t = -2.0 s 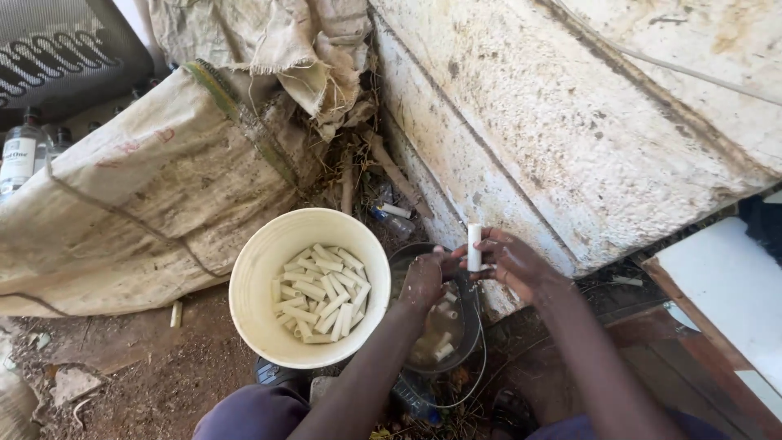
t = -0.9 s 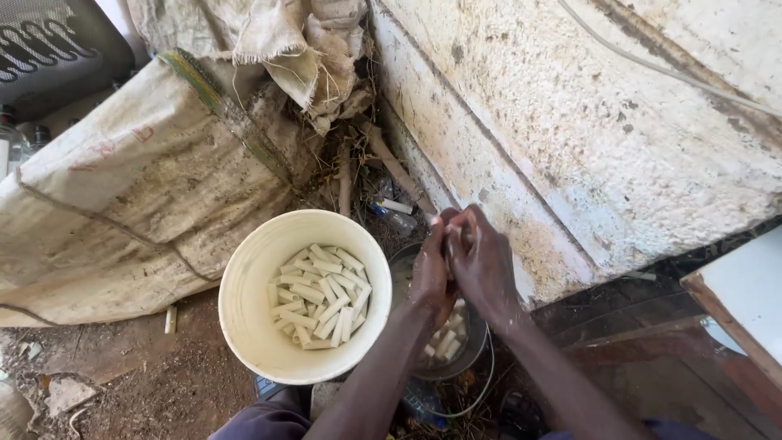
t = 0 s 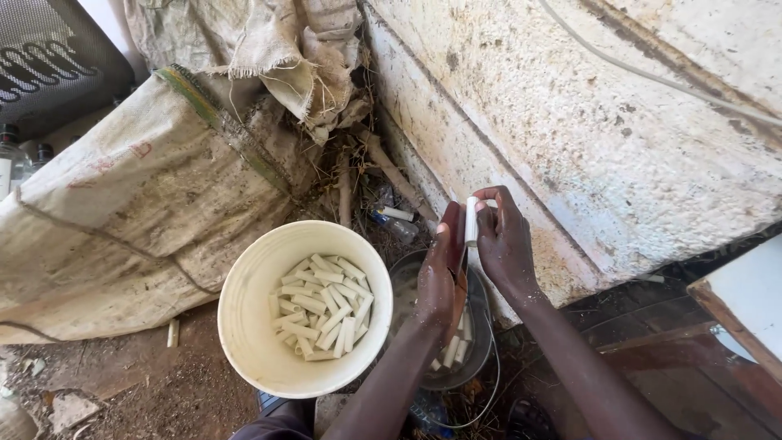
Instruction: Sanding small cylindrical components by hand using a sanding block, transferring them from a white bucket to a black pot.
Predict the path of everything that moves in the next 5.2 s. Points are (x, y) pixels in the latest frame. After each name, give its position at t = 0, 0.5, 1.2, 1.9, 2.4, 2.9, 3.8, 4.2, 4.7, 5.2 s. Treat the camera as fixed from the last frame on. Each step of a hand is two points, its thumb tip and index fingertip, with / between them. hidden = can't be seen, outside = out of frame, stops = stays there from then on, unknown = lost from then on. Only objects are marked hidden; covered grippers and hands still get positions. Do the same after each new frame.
dark red sanding block: (453, 232) (455, 241) (444, 228) (444, 238) (448, 228) (441, 237) (457, 238) (436, 227) stops
short white cylinder: (472, 220) (464, 226) (467, 226) (453, 233) (460, 233) (465, 228) (471, 219) (441, 251) (465, 224) (459, 236)
left hand: (442, 225)/(451, 216) (453, 236)/(464, 231) (428, 226)/(454, 213) (459, 241)/(461, 221) (445, 227)/(466, 220) (429, 233)/(443, 225) (452, 234)/(457, 214) (434, 231)/(446, 217) (427, 232)/(440, 223) (435, 229)/(429, 223)
right hand: (478, 205)/(472, 202) (475, 209)/(473, 208) (479, 211)/(475, 207) (467, 208)/(468, 203) (471, 215)/(473, 211) (467, 213)/(468, 207) (464, 215)/(460, 201) (455, 216)/(453, 206) (480, 208)/(466, 202) (473, 212)/(467, 215)

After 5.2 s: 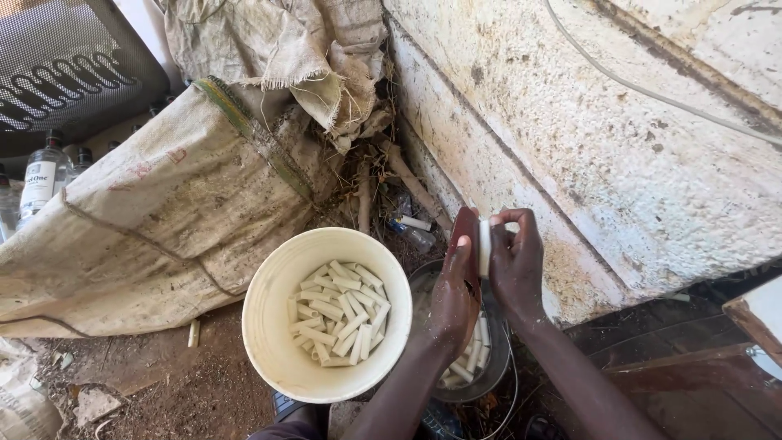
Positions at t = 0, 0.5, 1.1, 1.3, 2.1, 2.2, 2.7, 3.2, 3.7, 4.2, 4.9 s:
dark red sanding block: (467, 235) (483, 244) (467, 247) (468, 244) (456, 243) (461, 244) (450, 240) (460, 236) (477, 249) (452, 265) (432, 267)
short white cylinder: (484, 247) (494, 235) (485, 245) (488, 244) (476, 244) (480, 247) (461, 274) (488, 251) (493, 245) (473, 299) (482, 302)
left hand: (462, 239)/(453, 233) (488, 254)/(485, 234) (456, 248)/(471, 236) (457, 250)/(460, 245) (475, 243)/(471, 226) (479, 246)/(482, 228) (460, 238)/(472, 229) (451, 237)/(455, 227) (484, 253)/(487, 239) (462, 266)/(457, 277) (448, 254)/(446, 266)
right hand: (499, 224)/(493, 227) (490, 224)/(487, 234) (496, 217)/(494, 223) (500, 217)/(496, 226) (481, 226)/(480, 224) (480, 222)/(480, 221) (478, 226)/(475, 226) (498, 221)/(490, 225) (496, 234)/(493, 232) (478, 285)/(479, 288) (467, 329)/(463, 333)

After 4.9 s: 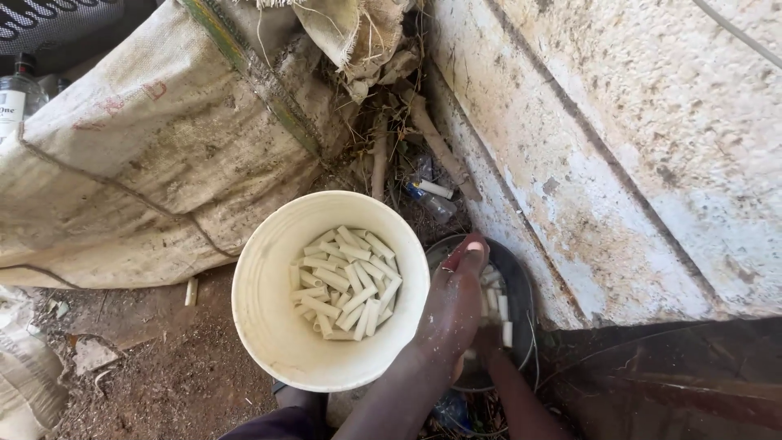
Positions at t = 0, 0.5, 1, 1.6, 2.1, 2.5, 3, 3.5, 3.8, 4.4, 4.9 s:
dark red sanding block: (462, 253) (444, 270) (490, 273) (469, 256) (468, 249) (452, 237) (449, 238) (436, 240) (472, 258) (486, 226) (483, 202)
short white cylinder: (510, 289) (522, 296) (559, 275) (448, 288) (403, 294) hidden hidden hidden hidden hidden hidden
long white cylinder: hidden hidden hidden hidden hidden hidden hidden (500, 261) (523, 259) (550, 253) (545, 248)
left hand: (488, 240)/(478, 250) (453, 268)/(450, 275) (505, 271)/(492, 279) (478, 265)/(479, 257) (461, 239)/(461, 244) (446, 236)/(445, 239) (447, 238)/(448, 239) (438, 238)/(442, 241) (486, 247)/(505, 248) (492, 231)/(502, 209) (492, 208)/(499, 182)
right hand: (481, 307)/(476, 311) (528, 270)/(501, 279) (521, 263)/(512, 279) (461, 311)/(454, 314) (458, 299)/(459, 285) (450, 284)/(449, 272) (457, 274)/(455, 277) (508, 250)/(479, 260) (521, 228)/(485, 258) (566, 244)/(518, 223) (550, 244)/(522, 220)

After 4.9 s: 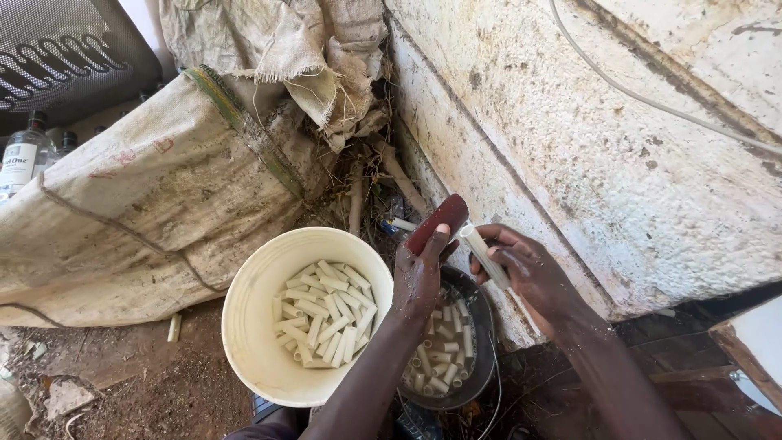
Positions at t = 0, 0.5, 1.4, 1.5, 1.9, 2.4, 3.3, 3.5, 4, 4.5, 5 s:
dark red sanding block: (437, 224) (435, 227) (445, 239) (445, 248) (447, 246) (442, 240) (436, 230) (434, 230) (429, 240) (437, 236) (412, 225)
long white cylinder: (484, 257) (482, 238) (478, 230) (483, 225) (486, 223) (487, 221) (494, 221) (479, 223) (456, 248) (471, 242) (505, 216)
left hand: (444, 228)/(449, 209) (435, 227)/(431, 233) (432, 239)/(452, 236) (436, 239)/(453, 230) (436, 242)/(451, 226) (436, 232)/(451, 215) (417, 224)/(437, 210) (417, 233)/(433, 217) (415, 239)/(433, 237) (421, 235)/(436, 230) (385, 220)/(403, 213)
right hand: (486, 253)/(468, 237) (474, 247)/(474, 226) (457, 242)/(457, 244) (471, 225)/(470, 230) (460, 237)/(460, 247) (473, 220)/(475, 228) (478, 220)/(475, 217) (458, 226)/(463, 217) (441, 245)/(444, 235) (444, 248)/(443, 238) (528, 206)/(497, 203)

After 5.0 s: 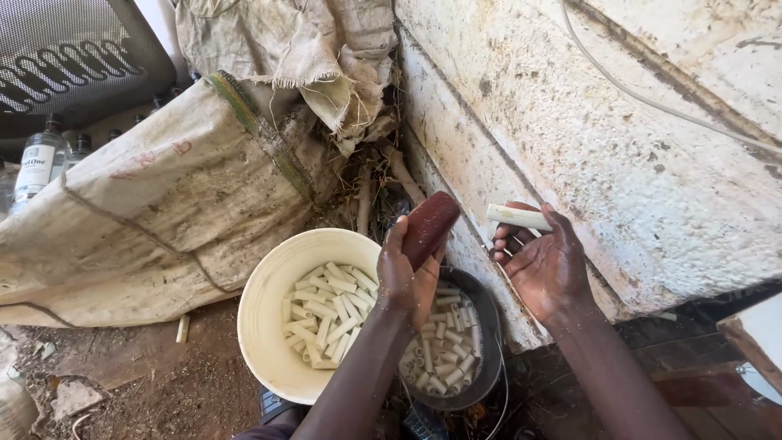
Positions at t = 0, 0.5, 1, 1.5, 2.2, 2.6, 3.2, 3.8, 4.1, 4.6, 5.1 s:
dark red sanding block: (429, 226) (441, 226) (449, 235) (447, 229) (451, 234) (451, 230) (471, 236) (464, 242) (474, 251) (470, 234) (480, 240)
long white cylinder: (519, 218) (483, 254) (467, 256) (487, 241) (461, 272) (480, 240) (490, 235) (472, 245) (511, 223) (516, 248) (496, 254)
left hand: (403, 221)/(419, 214) (426, 224)/(434, 224) (437, 225)/(459, 230) (439, 229)/(451, 218) (427, 234)/(439, 230) (439, 231)/(451, 220) (463, 223)/(478, 213) (469, 240)/(481, 234) (454, 252)/(477, 246) (453, 238)/(463, 213) (474, 249)/(473, 235)
right hand: (543, 208)/(511, 205) (478, 264)/(473, 239) (477, 260)/(467, 232) (497, 232)/(477, 242) (459, 269)/(460, 263) (483, 239)/(475, 242) (495, 222)/(499, 197) (484, 224)/(484, 211) (523, 205)/(520, 192) (524, 226)/(504, 208) (495, 226)/(496, 211)

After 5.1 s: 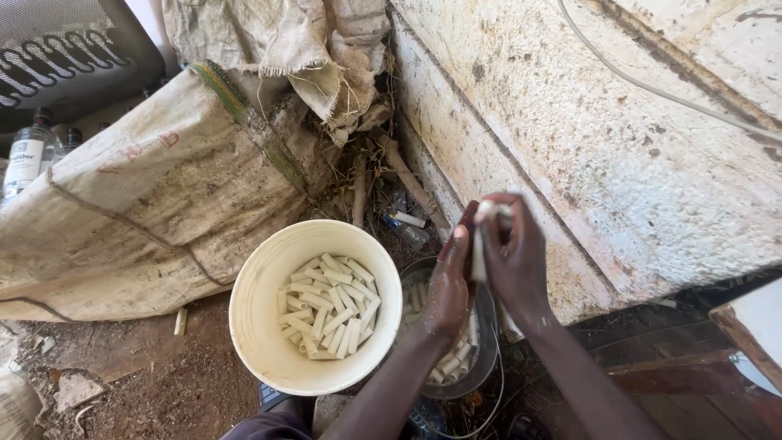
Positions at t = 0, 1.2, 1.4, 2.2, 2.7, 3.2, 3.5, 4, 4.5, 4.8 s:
dark red sanding block: (466, 229) (462, 225) (459, 223) (473, 235) (481, 245) (463, 236) (430, 232) (413, 229) (415, 227) (419, 219)
long white cylinder: (480, 242) (491, 235) (477, 243) (484, 231) (518, 223) (493, 217) (467, 207) (456, 223) (445, 242) (450, 231)
left hand: (459, 237)/(460, 223) (467, 228)/(460, 227) (457, 232)/(458, 223) (478, 229)/(480, 204) (460, 244)/(475, 235) (460, 241)/(466, 225) (422, 222)/(439, 204) (401, 222)/(424, 216) (409, 222)/(433, 221) (409, 215)/(431, 211)
right hand: (479, 214)/(480, 199) (500, 212)/(487, 199) (486, 217)/(478, 207) (488, 200)/(494, 198) (536, 191)/(530, 187) (500, 188)/(497, 185) (469, 190)/(503, 173) (436, 226)/(438, 220) (423, 249)/(410, 230) (425, 232)/(424, 211)

